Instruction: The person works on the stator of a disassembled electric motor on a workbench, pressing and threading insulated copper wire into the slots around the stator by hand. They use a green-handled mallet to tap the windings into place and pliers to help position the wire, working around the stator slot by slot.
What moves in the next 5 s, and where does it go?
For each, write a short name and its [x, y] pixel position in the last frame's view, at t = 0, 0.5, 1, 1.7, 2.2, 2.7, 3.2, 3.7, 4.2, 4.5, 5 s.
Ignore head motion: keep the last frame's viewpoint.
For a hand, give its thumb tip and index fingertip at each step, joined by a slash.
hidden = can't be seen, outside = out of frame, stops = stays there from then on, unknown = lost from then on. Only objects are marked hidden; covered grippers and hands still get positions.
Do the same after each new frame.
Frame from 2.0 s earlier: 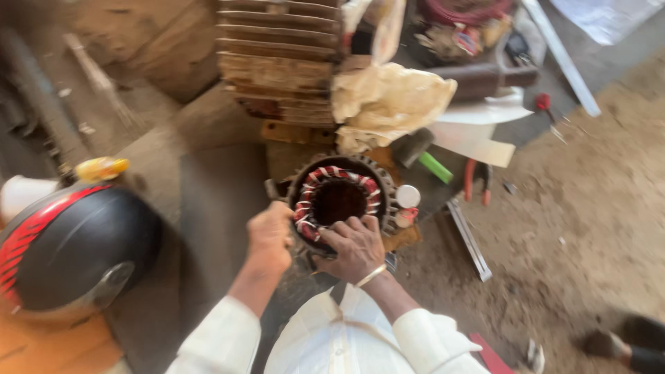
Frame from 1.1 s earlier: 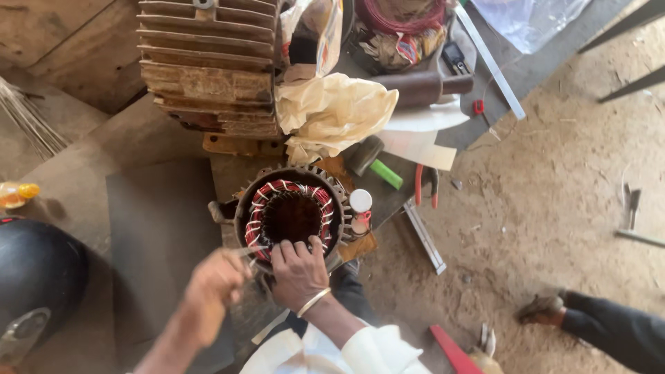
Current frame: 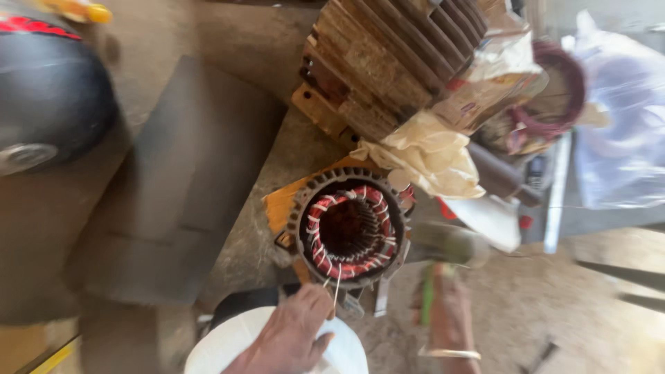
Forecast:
green-handled mallet: [439, 255] [466, 241] [398, 264] [425, 248] [399, 237] [413, 239] [369, 262] [413, 217] [421, 222] stops
white binding thread: [336, 284] [358, 303] [355, 302] [365, 295] [356, 289] [345, 279] [332, 280] [317, 269] [322, 283] [326, 291] [331, 305]
left hand: [329, 335]/[326, 315] [339, 362]/[348, 336] [340, 363]/[351, 325] [365, 356]/[362, 324] [366, 349]/[357, 303] [337, 317]/[344, 307] [315, 314]/[329, 302] [357, 231]/[354, 233] [365, 217]/[357, 227] [363, 212]/[360, 229] [325, 334]/[315, 333]
right hand: [437, 261]/[423, 274] [463, 266]/[444, 266] [413, 283]/[409, 305] [417, 268]/[427, 251] [414, 273]/[411, 262] [428, 269]/[414, 291] [390, 280]/[377, 297] [404, 228]/[419, 221] [350, 271]/[356, 272] [351, 276]/[355, 268] [418, 273]/[423, 264]

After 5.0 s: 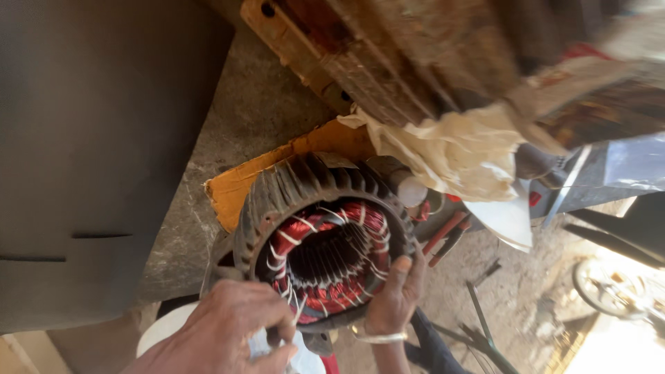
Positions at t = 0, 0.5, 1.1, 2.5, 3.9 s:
white binding thread: [299, 310] [306, 333] [309, 336] [279, 272] [293, 265]
left hand: [289, 351]/[278, 345] [282, 365]/[287, 356] [291, 364]/[281, 368] [288, 259]/[275, 283] [290, 243]/[267, 255]
right hand: [405, 259]/[410, 240] [415, 277]/[415, 250] [419, 278]/[417, 250] [351, 236]/[410, 192] [344, 238]/[349, 223]

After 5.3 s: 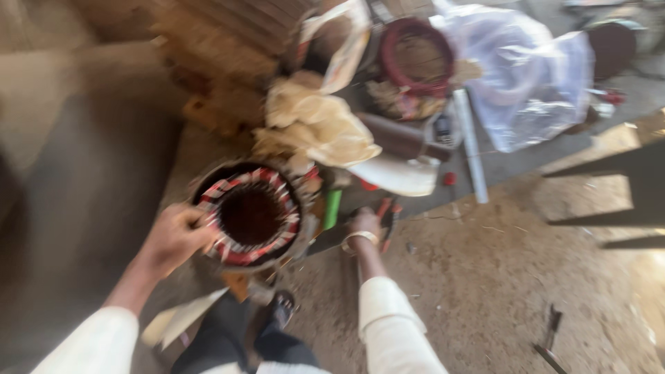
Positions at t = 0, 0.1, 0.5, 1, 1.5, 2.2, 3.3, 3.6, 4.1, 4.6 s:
white binding thread: [218, 231] [220, 234] [234, 241] [239, 240] stops
thin metal pick tool: hidden hidden [288, 267] [287, 237] hidden hidden [303, 230] [312, 234] [316, 229] [307, 223]
left hand: [215, 234]/[207, 244] [216, 234]/[209, 243] [221, 230]/[208, 239] [227, 227]/[210, 235] [231, 226]/[211, 233] [234, 226]/[216, 232] stops
right hand: [344, 211]/[352, 204] [343, 217]/[345, 211] [284, 263]/[284, 253] [285, 255]/[291, 255] [285, 247]/[287, 245] [297, 246]/[292, 236] [310, 233]/[307, 228] [310, 235]/[299, 223] [312, 229]/[302, 227] [309, 227]/[306, 218]

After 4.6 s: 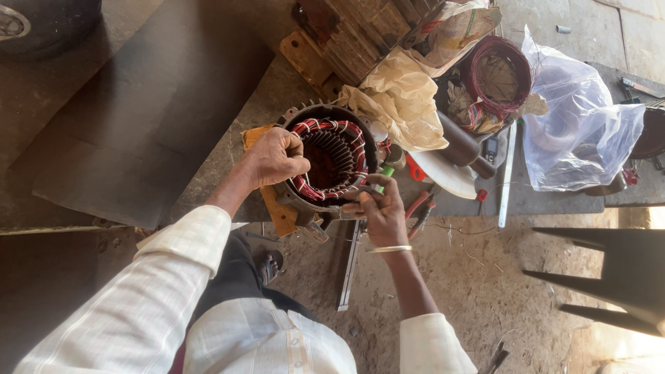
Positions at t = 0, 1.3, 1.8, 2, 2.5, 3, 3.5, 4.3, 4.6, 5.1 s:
white binding thread: [306, 180] [309, 181] [329, 195] [326, 189] [320, 192] [322, 186] [322, 183] [324, 190] [323, 188] [326, 193]
thin metal pick tool: [364, 189] [330, 210] [327, 211] hidden hidden hidden hidden [340, 196] [344, 197] [350, 197]
left hand: [302, 165]/[287, 167] [304, 167]/[289, 169] [317, 188]/[311, 188] [318, 200]/[321, 191] [311, 202]/[316, 194] [315, 195]/[317, 188] [307, 195]/[312, 200] [311, 197]/[324, 194] [311, 198]/[328, 192] [312, 200]/[328, 199]
right hand: [365, 192]/[364, 184] [339, 202]/[338, 198] [335, 202]/[338, 198] [334, 204]/[341, 198] [337, 207]/[339, 196] [337, 201]/[334, 193] [339, 204]/[337, 200] [338, 202]/[342, 197] [342, 201]/[346, 197] [351, 200]/[349, 190]

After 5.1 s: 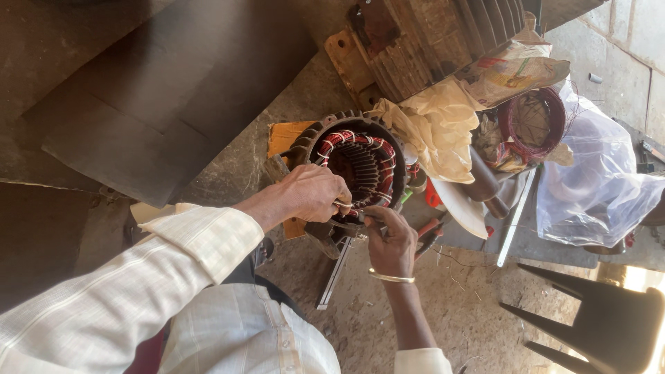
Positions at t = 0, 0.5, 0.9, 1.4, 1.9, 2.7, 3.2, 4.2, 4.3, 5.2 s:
thin metal pick tool: [367, 215] [369, 230] [362, 228] [362, 227] [362, 221] [348, 217] hidden hidden hidden hidden
left hand: [329, 210]/[344, 212] [325, 211]/[343, 209] [323, 213]/[337, 212] [323, 212]/[336, 209] [323, 210]/[336, 209] [323, 211]/[336, 208] [344, 219]/[334, 204] [344, 207]/[345, 207] [345, 209]/[347, 210] [335, 205]/[339, 198]
right hand: [367, 218]/[368, 208] [358, 223]/[363, 218] [352, 222]/[357, 218] [352, 221]/[356, 218] [353, 219]/[356, 213] [350, 217]/[346, 209] [350, 218]/[352, 209] [356, 220]/[363, 202] [356, 222]/[366, 204] [352, 215]/[360, 212]

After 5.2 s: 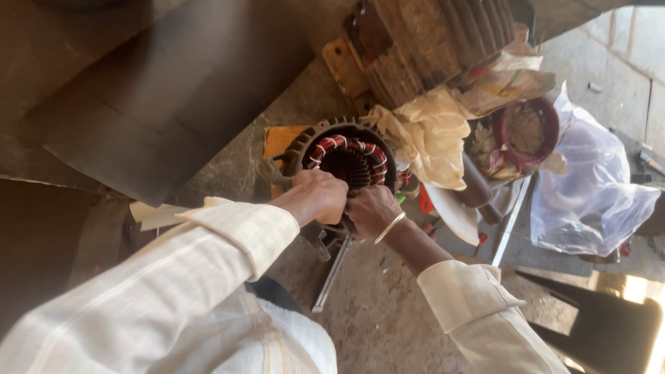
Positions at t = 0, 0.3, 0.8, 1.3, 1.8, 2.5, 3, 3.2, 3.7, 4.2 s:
white binding thread: hidden hidden hidden [325, 206] [317, 226] [315, 221] [333, 204] [323, 201] [299, 195] [301, 181]
left hand: [328, 209]/[332, 201] [329, 201]/[333, 190] [332, 206]/[335, 204] [326, 257]/[327, 228] [298, 284]/[312, 252] [332, 267]/[336, 251] [366, 178]/[363, 194] [367, 210]/[351, 216] [293, 197]/[294, 189] [298, 188]/[294, 166]
right hand: [344, 219]/[353, 215] [345, 209]/[353, 202] [347, 230]/[362, 211] [337, 213]/[344, 207] [339, 249]/[364, 218] [304, 266]/[334, 239] [277, 257]/[328, 224] [297, 235]/[318, 217] [291, 225]/[309, 204] [290, 218]/[306, 196]

